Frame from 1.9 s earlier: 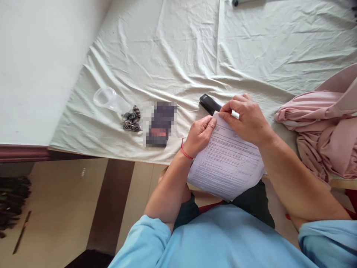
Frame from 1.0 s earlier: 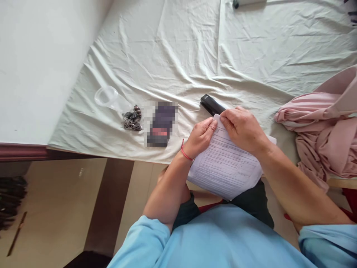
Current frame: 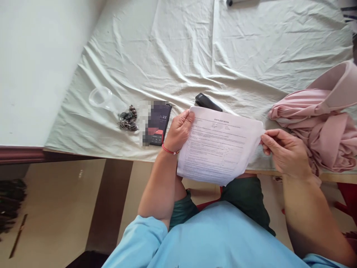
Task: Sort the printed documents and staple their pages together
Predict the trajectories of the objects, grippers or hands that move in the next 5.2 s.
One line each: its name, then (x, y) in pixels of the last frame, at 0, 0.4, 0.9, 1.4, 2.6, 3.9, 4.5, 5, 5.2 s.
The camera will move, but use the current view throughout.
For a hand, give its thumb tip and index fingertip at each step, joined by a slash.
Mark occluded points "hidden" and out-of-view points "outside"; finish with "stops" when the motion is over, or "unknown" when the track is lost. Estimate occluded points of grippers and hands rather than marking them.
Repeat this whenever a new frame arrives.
stack of printed documents: (219, 146) (224, 148) (225, 148) (224, 149) (226, 147) (221, 147) (236, 153) (226, 185) (229, 193)
left hand: (198, 111)/(201, 120) (198, 112)/(203, 118) (197, 111)/(203, 119) (200, 111)/(203, 120) (200, 113)/(201, 123) (199, 111)/(205, 115) (214, 149)/(217, 147) (209, 205)/(210, 195) (212, 221)/(211, 203)
right hand: (260, 136)/(262, 136) (266, 128)/(269, 128) (259, 134)/(265, 131) (247, 144)/(251, 141) (244, 145)/(250, 136) (261, 138)/(255, 126) (256, 150)/(253, 146) (246, 197)/(238, 191) (245, 206)/(237, 199)

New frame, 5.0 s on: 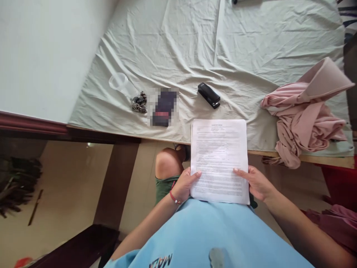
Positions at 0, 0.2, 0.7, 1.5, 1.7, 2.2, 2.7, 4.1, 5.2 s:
stack of printed documents: (219, 160) (221, 167) (224, 162) (231, 159) (234, 153) (234, 160) (238, 162) (229, 156) (226, 149)
left hand: (204, 173)/(206, 169) (206, 186)/(206, 176) (212, 161)/(212, 152) (212, 151)/(215, 148) (214, 150)/(217, 146) (220, 152)/(222, 150) (222, 151)/(226, 155) (211, 151)/(216, 159) (210, 140)/(214, 148)
right hand: (235, 169)/(229, 167) (233, 176)/(228, 173) (239, 175)/(230, 165) (242, 152)/(238, 145) (247, 137)/(244, 128) (214, 131)/(210, 131) (207, 133)/(206, 135) (213, 93)/(215, 102) (203, 94)/(199, 86)

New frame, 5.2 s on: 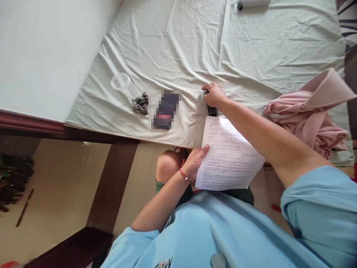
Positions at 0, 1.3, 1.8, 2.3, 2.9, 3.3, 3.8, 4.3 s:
stack of printed documents: (228, 155) (231, 149) (232, 149) (227, 153) (212, 158) (228, 152) (224, 142) (226, 137)
black stapler: (211, 104) (210, 102) (211, 103) (214, 98) (217, 88) stops
left hand: (212, 145)/(215, 152) (218, 138)/(218, 147) (219, 137)/(221, 147) (215, 143)/(220, 153) (193, 157)/(201, 162) (204, 150)/(210, 157) (200, 128)/(202, 136) (206, 113)/(201, 120)
right hand: (205, 98)/(201, 90) (207, 99)/(202, 92) (206, 99)/(203, 90) (208, 85)/(207, 83) (236, 131)/(228, 128) (276, 130)/(256, 135) (246, 128)/(246, 128) (250, 128)/(250, 127)

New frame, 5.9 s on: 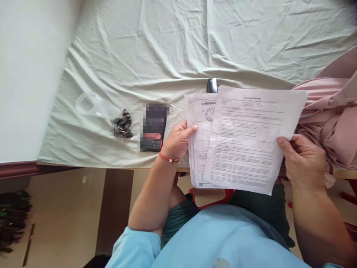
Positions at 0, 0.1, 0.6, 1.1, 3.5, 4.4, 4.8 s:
stack of printed documents: (241, 139) (242, 139) (243, 141) (254, 138) (245, 142) (251, 138) (252, 136)
left hand: (203, 125)/(205, 124) (206, 128)/(206, 124) (203, 119)/(201, 113) (200, 125)/(202, 121) (201, 128)/(205, 127) (205, 117)/(203, 114) (207, 119)/(210, 123)
right hand: (277, 138)/(277, 140) (275, 137)/(277, 139) (270, 135)/(273, 130) (283, 137)/(288, 131) (270, 136)/(278, 136) (278, 137)/(280, 129) (281, 135)/(283, 128)

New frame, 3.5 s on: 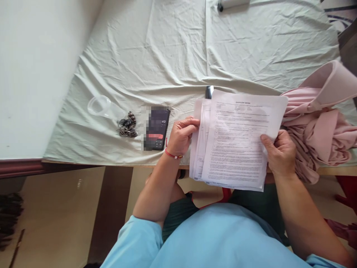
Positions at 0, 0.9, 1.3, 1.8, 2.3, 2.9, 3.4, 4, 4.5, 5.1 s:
stack of printed documents: (238, 141) (244, 138) (244, 136) (245, 136) (244, 136) (241, 139) (241, 139) (237, 141) (226, 144) (225, 144)
left hand: (200, 128)/(203, 127) (203, 119)/(201, 117) (205, 121)/(207, 124) (209, 120)/(209, 126) (200, 117)/(200, 120) (205, 119)/(206, 125) (205, 118)/(204, 124) (197, 116)/(196, 121) stops
right hand: (261, 136)/(268, 137) (266, 136)/(269, 130) (269, 135)/(271, 129) (267, 135)/(271, 128) (269, 135)/(272, 132) (266, 136)/(268, 132) (268, 135)/(269, 135) (269, 136)/(274, 131) (250, 137)/(256, 127) (248, 137)/(253, 127)

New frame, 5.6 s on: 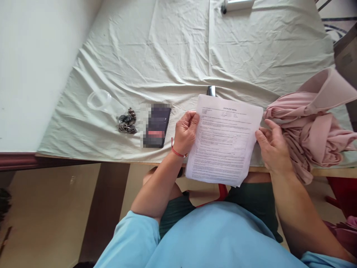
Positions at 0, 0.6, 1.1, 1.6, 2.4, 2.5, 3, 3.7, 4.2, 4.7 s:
stack of printed documents: (223, 141) (220, 138) (226, 141) (233, 150) (237, 167) (238, 167) (236, 171) (242, 172) (238, 172) (238, 171)
left hand: (200, 113)/(201, 120) (193, 112)/(192, 117) (208, 130)/(210, 125) (207, 124)/(211, 123) (218, 137)/(218, 133) (219, 137)/(218, 133) (215, 129)/(216, 137) (224, 133)/(223, 141) (221, 132)/(220, 142) (221, 134)/(221, 142)

